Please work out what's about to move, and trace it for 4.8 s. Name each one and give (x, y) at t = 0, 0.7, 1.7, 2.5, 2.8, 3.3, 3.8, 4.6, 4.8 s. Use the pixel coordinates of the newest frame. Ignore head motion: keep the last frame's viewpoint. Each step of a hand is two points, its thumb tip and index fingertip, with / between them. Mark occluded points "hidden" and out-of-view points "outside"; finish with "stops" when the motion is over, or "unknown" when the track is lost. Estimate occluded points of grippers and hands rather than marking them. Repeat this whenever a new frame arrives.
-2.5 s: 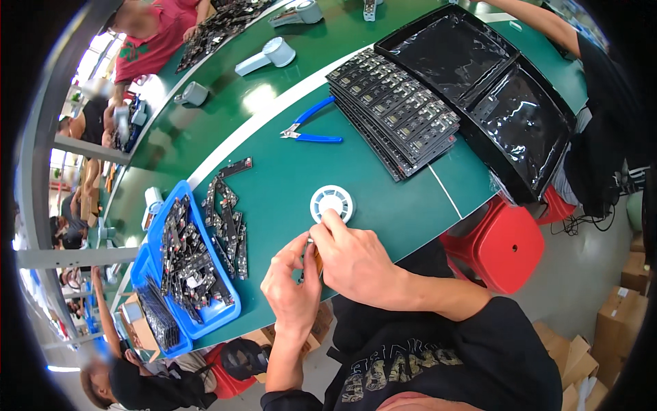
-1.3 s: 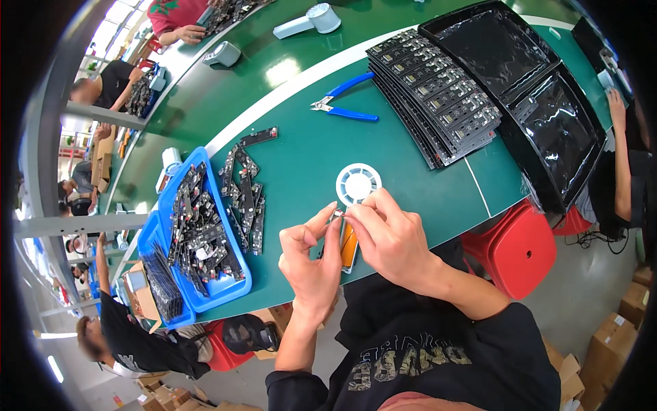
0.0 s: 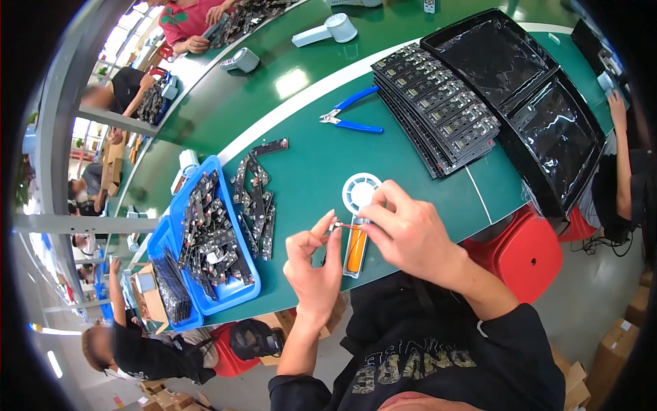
light blue handheld fan housing: (359, 218) (359, 218) (359, 216) (349, 217) (262, 129) (269, 70) (305, 53) stops
narrow black circuit board: (328, 241) (343, 244) (354, 242) (344, 239) (226, 161) (253, 83) (292, 64) stops
light blue handheld fan housing: (186, 169) (186, 169) (186, 169) (186, 169) (186, 169) (186, 169) (199, 149) (204, 130) (198, 107)
left hand: (335, 232)/(317, 238) (349, 246)/(340, 228) (366, 234)/(347, 214) (352, 259)/(343, 244) (276, 146)/(272, 129) (258, 94)/(267, 82) (203, 143)/(189, 137) (194, 141)/(193, 142) (188, 127)/(195, 129)
right hand: (365, 227)/(369, 218) (360, 239)/(367, 234) (387, 238)/(373, 218) (395, 225)/(384, 211) (395, 226)/(389, 218) (396, 220)/(393, 210) (392, 228)/(390, 215) (386, 231)/(387, 217) (387, 230)/(387, 216)

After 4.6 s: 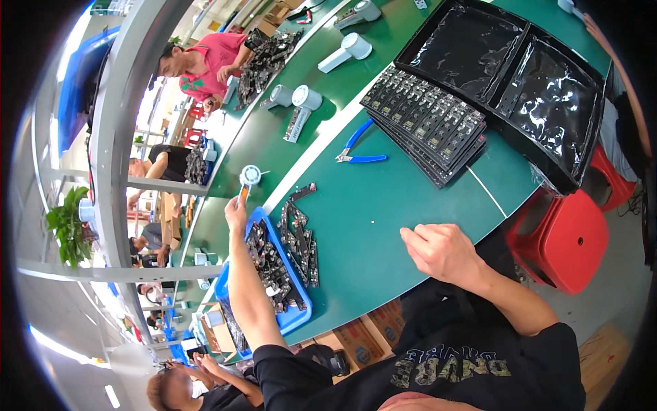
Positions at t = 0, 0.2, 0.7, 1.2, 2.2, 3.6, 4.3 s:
light blue handheld fan housing: (246, 186) (234, 171) (381, 239) stops
left hand: (242, 195)/(241, 196) (232, 186)/(239, 186) (363, 258)/(369, 245) (356, 256)/(359, 244) (377, 266)/(363, 250) (311, 240)/(302, 236) (300, 232)/(293, 222)
right hand: (411, 246)/(408, 234) (411, 246)/(408, 233) (418, 244)/(413, 234) (384, 272)/(374, 258) (386, 259)/(378, 244) (387, 254)/(377, 250) (389, 259)/(378, 254)

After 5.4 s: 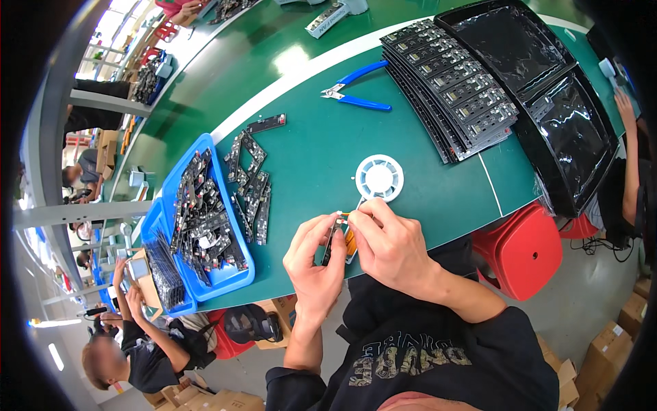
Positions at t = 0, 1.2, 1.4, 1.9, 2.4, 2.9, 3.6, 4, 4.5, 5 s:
narrow black circuit board: (331, 242) (336, 238) (336, 239) (331, 234) (322, 231) (328, 231) (333, 241) stops
left hand: (337, 233)/(334, 213) (343, 231)/(339, 218) (342, 232)/(340, 219) (341, 227)/(336, 212) (334, 223)/(327, 206) (337, 222)/(332, 207) (341, 226)/(338, 212) (335, 224)/(330, 207) (339, 226)/(315, 200) (338, 228)/(322, 211)
right hand: (357, 231)/(355, 218) (359, 233)/(356, 221) (359, 234)/(356, 222) (357, 230)/(354, 219) (358, 224)/(346, 200) (366, 224)/(358, 208) (357, 227)/(356, 216) (358, 225)/(355, 212) (356, 230)/(352, 215) (357, 231)/(351, 217)

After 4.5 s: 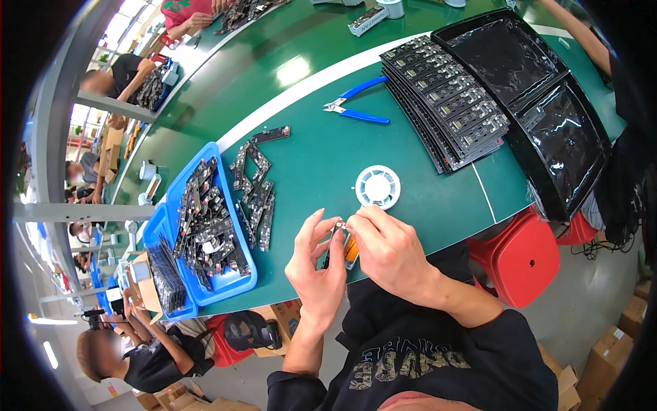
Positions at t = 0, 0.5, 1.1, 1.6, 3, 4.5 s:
narrow black circuit board: (332, 246) (330, 248) (329, 252) (334, 249) (333, 244) (348, 244)
left hand: (339, 233)/(317, 207) (338, 235)/(323, 218) (338, 235)/(323, 246) (341, 235)/(327, 258) (340, 231)/(321, 247) (364, 239)/(340, 228)

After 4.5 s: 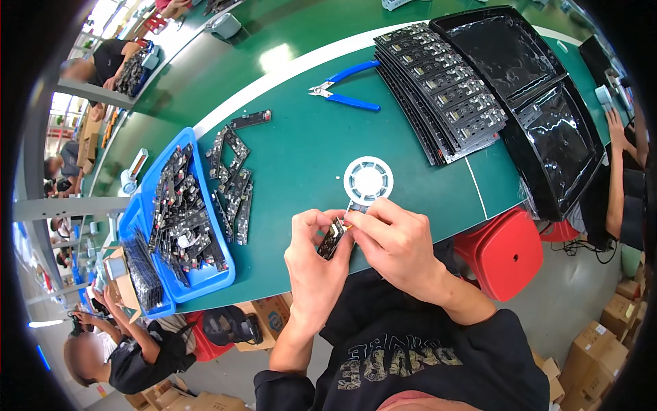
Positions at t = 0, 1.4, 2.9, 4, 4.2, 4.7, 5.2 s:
light blue handheld fan housing: (356, 207) (356, 207) (359, 208) (360, 205) (330, 195) (268, 26) (296, 9)
narrow black circuit board: (332, 238) (340, 224) (352, 233) (354, 229) (322, 212) (253, 34) (284, 19)
left hand: (349, 233)/(324, 221) (339, 232)/(328, 212) (361, 234)/(346, 211) (360, 254)/(348, 233) (324, 243)/(313, 219) (264, 35)/(257, 28) (205, 64)/(199, 52)
right hand: (354, 230)/(351, 216) (353, 228)/(361, 228) (383, 234)/(361, 200) (375, 234)/(355, 202) (380, 232)/(365, 208) (528, 312)/(471, 271) outside

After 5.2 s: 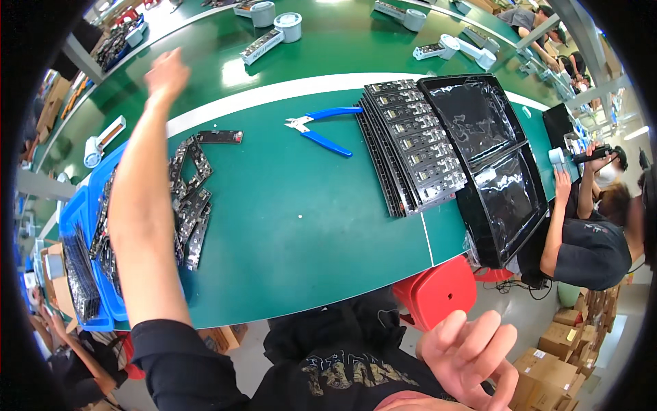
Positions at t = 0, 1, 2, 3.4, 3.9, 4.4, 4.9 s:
light blue handheld fan housing: (102, 143) (88, 119) (335, 244) (324, 236) stops
left hand: (179, 62)/(178, 47) (82, 99)/(72, 98) (271, 239)/(259, 237) (310, 248)/(321, 226) (301, 232)/(299, 208) (308, 223)/(308, 201) (304, 222)/(307, 204)
right hand: outside outside (325, 248)/(351, 197) (323, 253)/(327, 242) (320, 260)/(321, 247) (324, 250)/(323, 245) (317, 235)/(319, 230)

